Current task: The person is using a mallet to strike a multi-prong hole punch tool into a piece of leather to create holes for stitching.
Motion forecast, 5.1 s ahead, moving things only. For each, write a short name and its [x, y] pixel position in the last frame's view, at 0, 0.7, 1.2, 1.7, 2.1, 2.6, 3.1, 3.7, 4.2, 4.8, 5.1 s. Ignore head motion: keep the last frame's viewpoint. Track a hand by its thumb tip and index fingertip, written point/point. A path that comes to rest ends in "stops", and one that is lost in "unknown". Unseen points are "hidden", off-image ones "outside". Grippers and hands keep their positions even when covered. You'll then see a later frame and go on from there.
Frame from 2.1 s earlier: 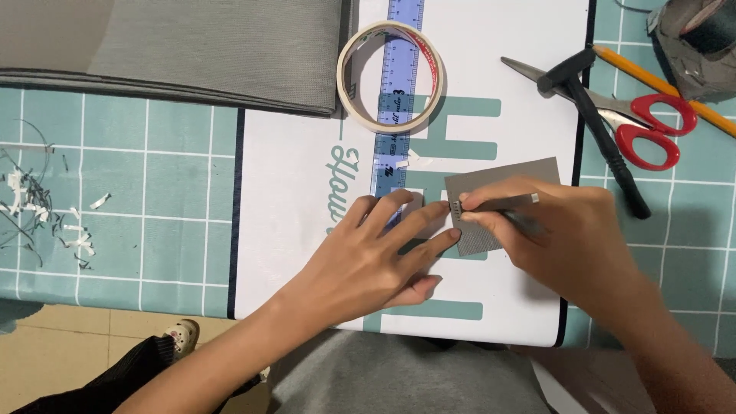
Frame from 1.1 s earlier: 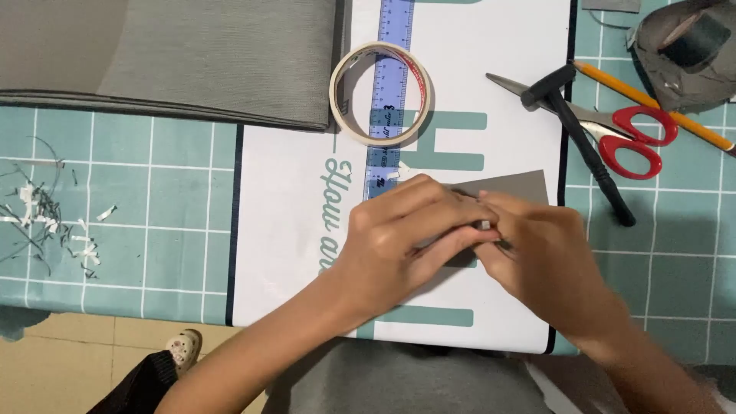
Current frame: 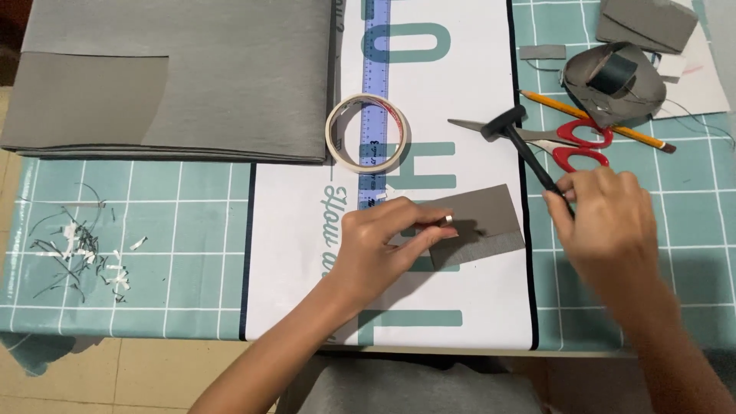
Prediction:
metal multi-prong hole punch: [443, 220] [442, 220] [443, 218] [442, 215] [449, 220] [441, 216] [444, 218] [436, 216] [443, 217] [408, 226] [427, 223]
small black mallet: [534, 161] [602, 253] [706, 261] [699, 248] [720, 219] [662, 145] [669, 99] [577, 141] [639, 38] [498, 148] [498, 148]
left hand: [448, 233]/[445, 217] [447, 234]/[444, 220] [449, 233]/[444, 219] [451, 232]/[444, 219] [451, 233]/[443, 221] [449, 231]/[438, 220] [451, 233]/[439, 226] [446, 229]/[432, 221] [450, 232]/[438, 220] [442, 240]/[433, 213] [425, 229]/[413, 223]
right hand: [552, 196]/[567, 187] [616, 287]/[584, 271] [626, 319]/[607, 301] [637, 325]/[630, 323] [629, 326]/[622, 302] [571, 209]/[628, 149] [565, 83]/[567, 187] [597, 184]/[567, 203] [564, 56]/[598, 118] [433, 224]/[432, 194] [414, 246]/[407, 217]

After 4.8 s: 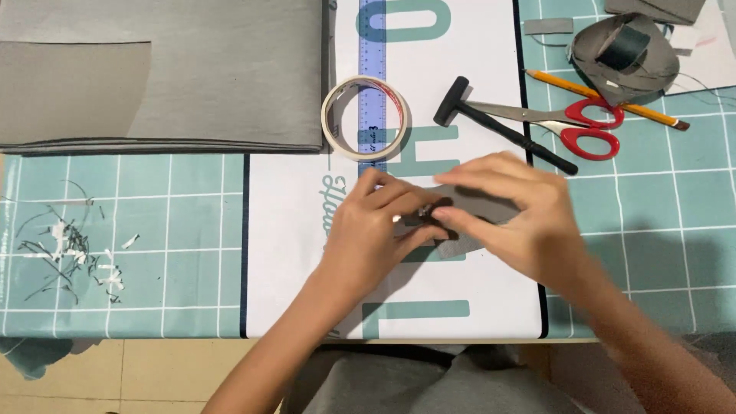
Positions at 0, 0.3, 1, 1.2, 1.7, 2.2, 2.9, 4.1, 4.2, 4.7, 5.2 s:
metal multi-prong hole punch: [412, 215] [431, 211] [474, 204] [481, 200] [489, 207] [485, 209] [484, 212] [480, 212] stops
left hand: [448, 229]/[437, 201] [430, 217]/[417, 211] [420, 233]/[419, 213] [410, 229]/[421, 211] [411, 253]/[422, 233] [424, 261]/[427, 234] stops
right hand: [439, 213]/[438, 180] [419, 236]/[411, 206] [444, 218]/[448, 209] [453, 212]/[452, 212] [458, 217]/[456, 218] [459, 216]/[457, 216] [450, 224]/[456, 213] [447, 222]/[450, 214] stops

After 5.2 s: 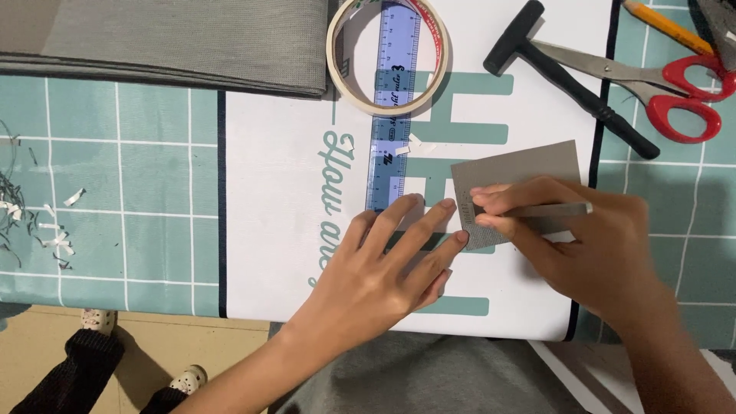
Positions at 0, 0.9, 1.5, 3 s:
metal multi-prong hole punch: [529, 210] [505, 231] [508, 220] [514, 226]
small black mallet: [572, 86] [572, 86] [572, 86] outside
left hand: [448, 262]/[460, 230] [518, 250]/[517, 210] [515, 230]/[512, 211] [505, 236]/[500, 229]
right hand: [487, 214]/[487, 210] [496, 223]/[494, 203] [597, 131]/[631, 97] outside

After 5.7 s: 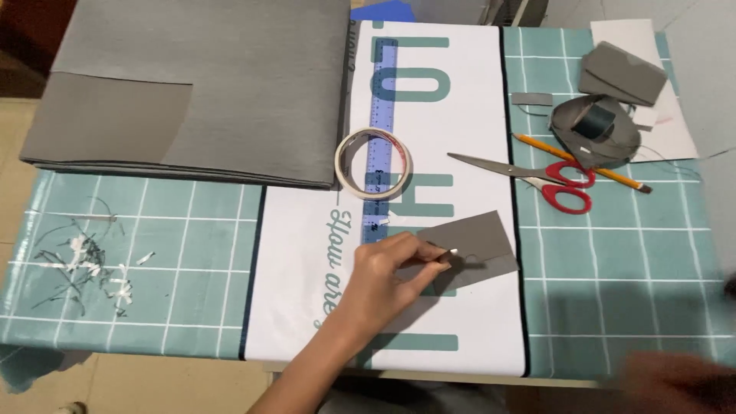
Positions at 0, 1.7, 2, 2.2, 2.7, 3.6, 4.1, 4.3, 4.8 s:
metal multi-prong hole punch: [446, 254] [446, 250] [440, 254] [440, 255] [442, 254] [442, 255] [452, 254] [458, 257] [471, 245]
small black mallet: hidden [693, 327] [512, 289] [513, 289] [533, 289] [519, 208] stops
left hand: [445, 268]/[438, 256] [444, 265]/[436, 257] [441, 266]/[433, 258] [442, 266]/[433, 257] [442, 267]/[436, 256] [433, 255]/[426, 258] [417, 279]/[409, 238] [413, 279]/[419, 262] [420, 283]/[422, 268]
right hand: [540, 343]/[533, 319] [522, 342]/[522, 333] [543, 343]/[542, 334] [560, 344]/[563, 341] [555, 324]/[553, 312] [433, 253]/[439, 248] [436, 266]/[438, 249] [437, 270]/[438, 260] [446, 254]/[447, 253]

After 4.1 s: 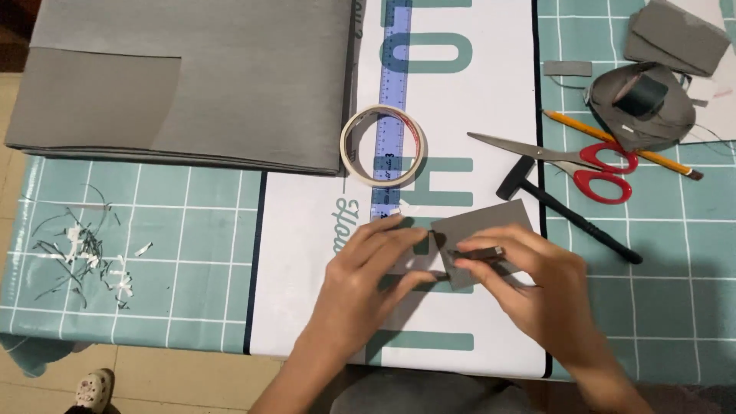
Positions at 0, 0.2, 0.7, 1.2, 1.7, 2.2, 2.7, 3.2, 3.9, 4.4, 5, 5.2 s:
metal multi-prong hole punch: [476, 253] [482, 255] [498, 242] [523, 234] [525, 257] [545, 255] [600, 215] [583, 278] [567, 218] [561, 240] [557, 246] [555, 247]
gray leather card holder piece: [485, 236] [486, 238] [486, 243] [480, 245] [482, 241] [486, 239] [493, 237] [465, 247] [457, 251] stops
left hand: [435, 279]/[427, 235] [430, 278]/[438, 261] [438, 281]/[440, 266] [452, 289]/[458, 259] [447, 247]/[432, 195] [415, 240]/[405, 209] [542, 378]/[525, 287] [500, 325]/[474, 259] [449, 304]/[463, 292] [481, 304]/[487, 275] stops
right hand: [458, 266]/[460, 247] [458, 268]/[459, 257] [468, 251]/[470, 250] [505, 244]/[491, 231] [509, 262]/[496, 251] [526, 258]/[504, 231] [577, 203]/[559, 194] [598, 288]/[563, 253] [564, 212]/[548, 245] [559, 232]/[566, 229] [548, 242]/[572, 243] [549, 242]/[572, 243]

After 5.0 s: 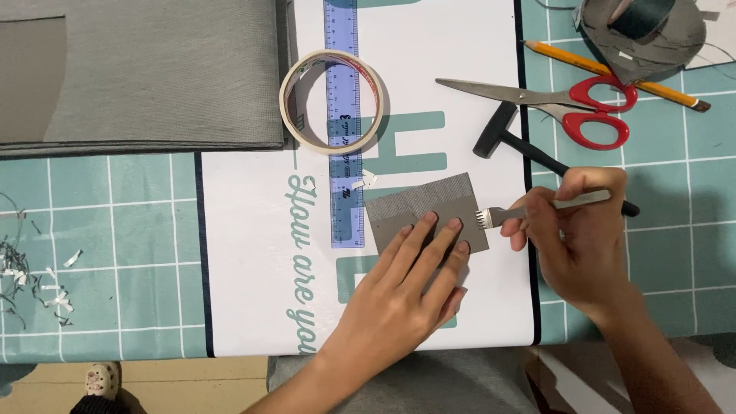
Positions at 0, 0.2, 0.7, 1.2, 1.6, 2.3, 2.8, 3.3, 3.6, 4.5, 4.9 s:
metal multi-prong hole punch: [543, 207] [541, 208] [540, 211] [542, 215] [541, 220] [519, 226] [510, 235] hidden hidden [524, 233] [524, 233]
left hand: [464, 282]/[462, 250] [464, 283]/[461, 250] [462, 283]/[460, 250] [461, 283]/[461, 250] [462, 283]/[461, 250] [472, 290]/[464, 248] [510, 241]/[513, 225] [460, 250]/[464, 251] [475, 237]/[475, 246] [512, 239]/[516, 228] [512, 242]/[513, 231]
right hand: [533, 202]/[560, 203] [534, 202]/[561, 203] [528, 207]/[554, 211] [522, 214]/[529, 222] [522, 215]/[511, 230] [494, 221]/[513, 236] [533, 241]/[518, 188] [421, 179]/[444, 245] [474, 189]/[429, 187] outside outside

